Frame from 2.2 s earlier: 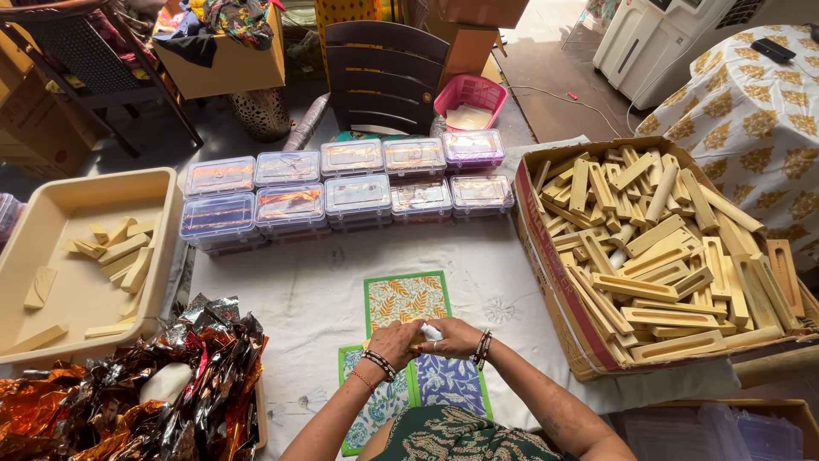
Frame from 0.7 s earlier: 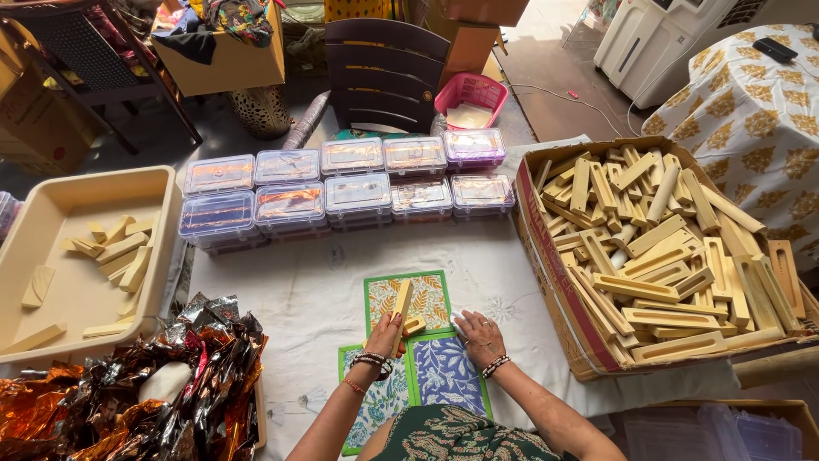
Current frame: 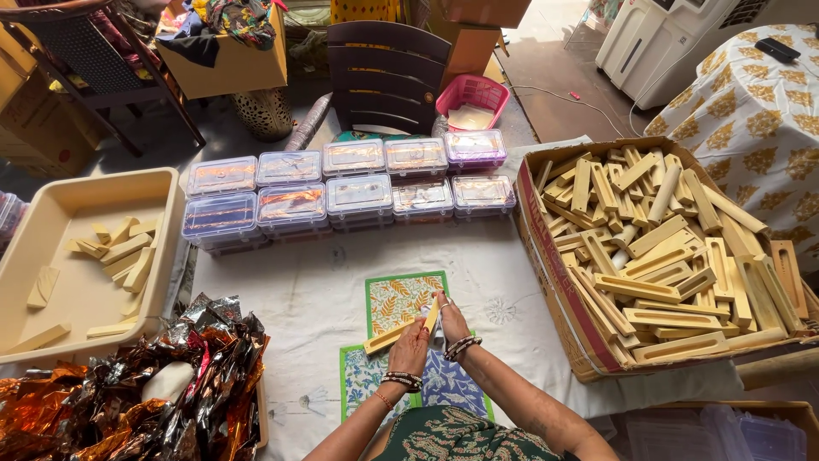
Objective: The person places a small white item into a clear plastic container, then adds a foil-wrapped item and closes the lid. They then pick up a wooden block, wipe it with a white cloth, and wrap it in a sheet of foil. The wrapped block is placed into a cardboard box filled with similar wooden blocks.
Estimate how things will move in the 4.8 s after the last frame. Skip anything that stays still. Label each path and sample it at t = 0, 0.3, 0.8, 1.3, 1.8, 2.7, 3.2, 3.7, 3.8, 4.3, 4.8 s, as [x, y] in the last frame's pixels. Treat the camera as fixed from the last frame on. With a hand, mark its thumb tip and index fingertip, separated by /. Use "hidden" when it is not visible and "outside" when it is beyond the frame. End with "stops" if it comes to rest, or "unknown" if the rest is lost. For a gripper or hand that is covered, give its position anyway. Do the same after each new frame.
white wiping cloth: [442, 307] [434, 319] [429, 351] [458, 308] [463, 313] [431, 355] [430, 330] [475, 311] [490, 315] [494, 325] [505, 339]
grooved wooden block: [431, 318] [427, 303] [420, 358] [419, 331] [437, 338] [416, 357] [414, 342] [422, 329] [405, 321] [396, 321] [418, 331]
grooved wooden block: [388, 337] [388, 337] [388, 337] [388, 337] [388, 337] [388, 337] [388, 337] [388, 337] [388, 337] [388, 337] [437, 330]
left hand: [424, 329]/[423, 320] [425, 318]/[424, 317] [419, 359]/[421, 340] [420, 362]/[415, 349] [434, 379]/[431, 350] [418, 366]/[423, 333] [430, 357]/[421, 339] [419, 355]/[416, 341] [403, 341]/[398, 330] [390, 349]/[381, 337] [426, 359]/[419, 349]
right hand: [442, 292]/[428, 295] [421, 309]/[416, 312] [419, 370]/[426, 361] [442, 313]/[451, 308] [460, 298]/[460, 312] [420, 374]/[429, 362] [416, 318]/[425, 298] [464, 302]/[476, 310] [475, 312]/[487, 305] [483, 332]/[492, 310] [431, 331]/[428, 334]

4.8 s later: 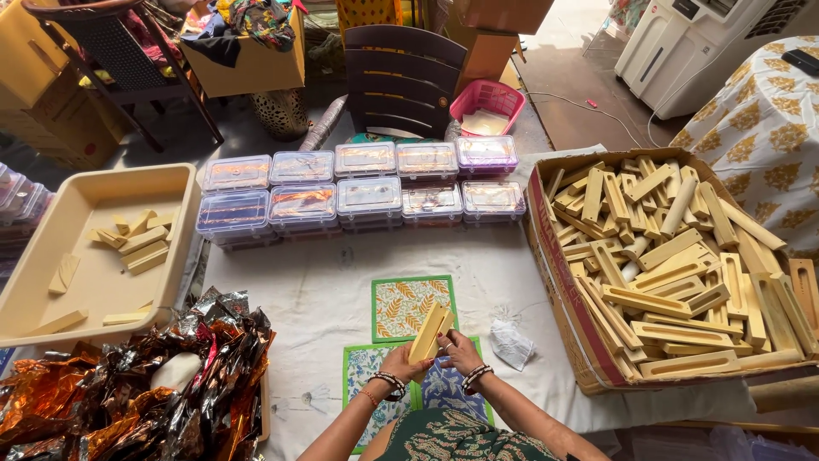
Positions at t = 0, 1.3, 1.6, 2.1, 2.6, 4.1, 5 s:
grooved wooden block: [425, 333] [421, 341] [415, 350] [411, 340] [413, 349] [416, 376] [419, 375]
grooved wooden block: [439, 334] [423, 341] [418, 349] [411, 340] [405, 342] [418, 369] [422, 368]
left hand: [432, 362]/[426, 352] [423, 359]/[420, 337] [419, 364]/[415, 347] [414, 359]/[411, 334] [413, 349]/[405, 328] [394, 377]/[400, 358] [397, 376]/[400, 356]
right hand: [438, 334]/[435, 337] [423, 347]/[425, 335] [426, 364]/[419, 342] [420, 359]/[417, 336] [425, 360]/[434, 348] [449, 390]/[439, 359] [451, 390]/[440, 361]

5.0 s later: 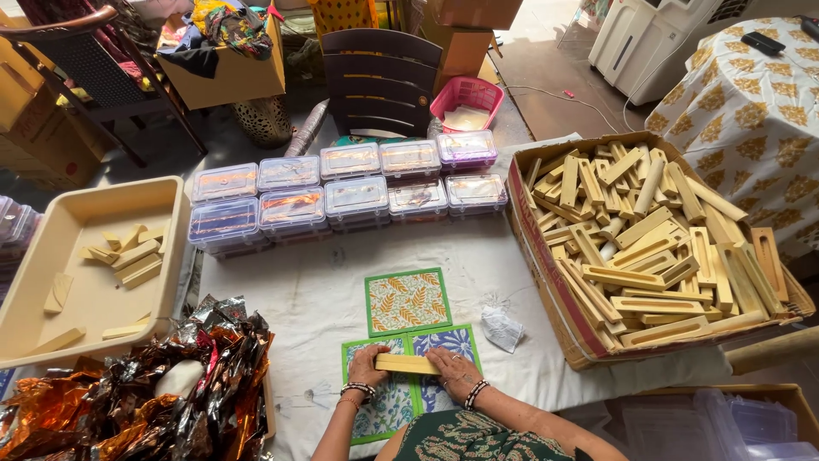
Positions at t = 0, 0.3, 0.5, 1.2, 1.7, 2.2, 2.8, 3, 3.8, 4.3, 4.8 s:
grooved wooden block: [407, 366] [390, 363] [383, 363] [388, 331] [399, 330] [389, 332] [364, 333] stops
grooved wooden block: [407, 359] [387, 354] [380, 354] [384, 323] [397, 320] [385, 322] [354, 324] stops
left hand: [386, 369]/[388, 350] [386, 368]/[388, 348] [386, 370]/[386, 350] [391, 351]/[390, 332] [396, 346]/[391, 318] [393, 342]/[390, 322] [232, 366]/[206, 354] [229, 377]/[217, 374] [184, 413]/[144, 406] [161, 418]/[138, 404] [161, 430]/[140, 408]
right hand: [439, 378]/[426, 352] [440, 373]/[427, 348] [440, 371]/[427, 346] [450, 344]/[431, 322] [437, 340]/[451, 313] [444, 346]/[431, 322] [440, 353]/[430, 322] stops

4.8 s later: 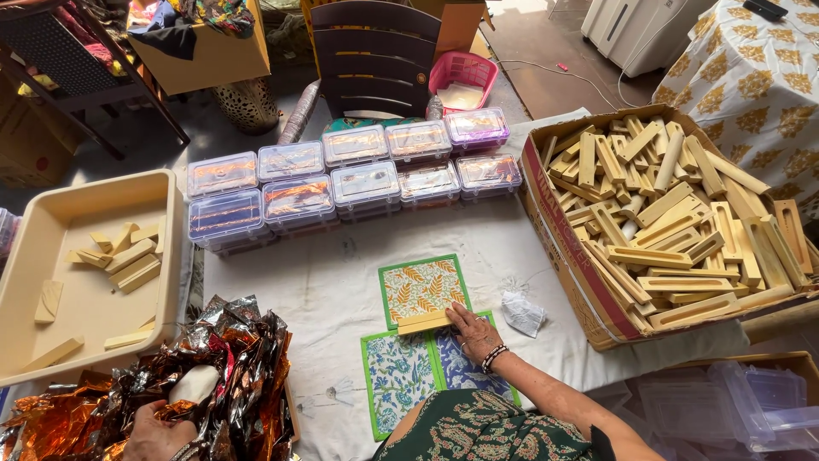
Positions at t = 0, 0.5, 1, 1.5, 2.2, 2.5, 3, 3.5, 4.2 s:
grooved wooden block: [424, 325] [424, 325] [424, 325] [424, 325] [424, 325] [424, 325] [424, 325] [424, 325] [463, 275]
grooved wooden block: [422, 318] [422, 318] [422, 318] [422, 318] [422, 318] [422, 318] [422, 318] [422, 318] [473, 269]
copper and silver foil sheet: [177, 412] [172, 421] [314, 310] [408, 321] [418, 277] [418, 285] [419, 308] [397, 296] [402, 305]
left hand: [184, 434]/[157, 413] [143, 415]/[156, 412] [367, 323]/[370, 308] [366, 299]/[366, 278] [419, 308]/[419, 295] [412, 316]/[418, 306] [381, 315]/[388, 314] [370, 327]/[369, 315] [386, 331]/[383, 321]
right hand: [460, 340]/[448, 309] [459, 341]/[447, 310] [438, 315]/[437, 284] [430, 313]/[428, 302] [422, 318]/[420, 307] [436, 303]/[439, 284] [456, 286]/[455, 283] [451, 273]/[450, 271] [472, 300]/[482, 287]

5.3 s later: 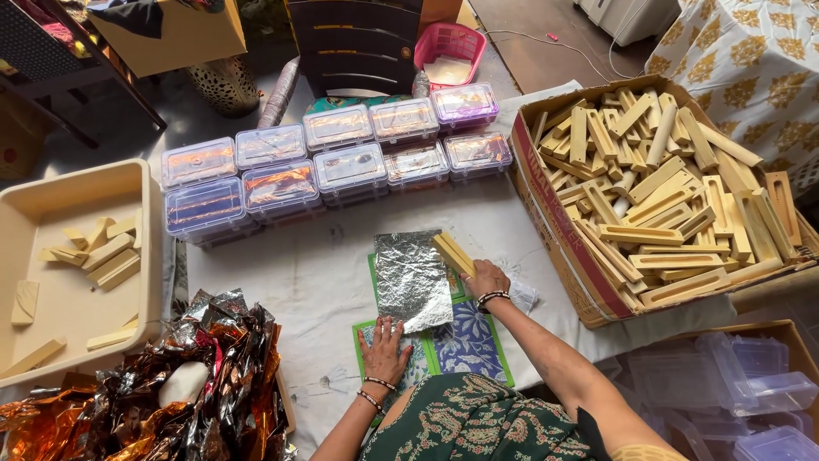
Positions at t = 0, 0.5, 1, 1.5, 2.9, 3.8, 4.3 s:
grooved wooden block: [452, 257] [410, 308] [414, 313] [417, 306] hidden hidden hidden
grooved wooden block: [459, 252] [410, 300] [414, 305] [417, 299] hidden hidden hidden
copper and silver foil sheet: [412, 280] [409, 272] [409, 272] [405, 268] [400, 268] [405, 273] [405, 274]
left hand: [410, 345]/[401, 319] [402, 334]/[402, 324] [398, 324]/[398, 315] [393, 306]/[395, 300] [392, 308]/[398, 292] [393, 305]/[389, 295] [390, 311]/[388, 290]
right hand: [462, 275]/[476, 271] [432, 315]/[432, 296] [432, 319]/[426, 298] [428, 309]/[429, 291] [426, 297]/[427, 281] [435, 287]/[435, 286] [434, 300]/[428, 286]

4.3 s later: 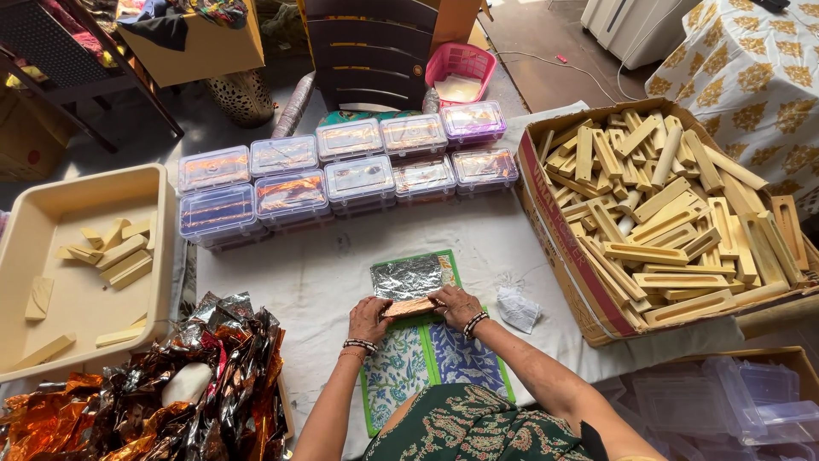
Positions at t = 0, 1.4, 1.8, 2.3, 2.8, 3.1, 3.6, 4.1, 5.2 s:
copper and silver foil sheet: [408, 284] [413, 296] [411, 297] [411, 302] [412, 307] [413, 307] [413, 307] [407, 285] [406, 294]
left hand: [392, 321]/[391, 300] [390, 308]/[389, 298] [392, 317]/[391, 300] [392, 305]/[393, 294] [395, 311]/[395, 300] [394, 305]/[392, 297] [390, 303]/[387, 293] [407, 298]/[406, 283] [387, 283]/[385, 270]

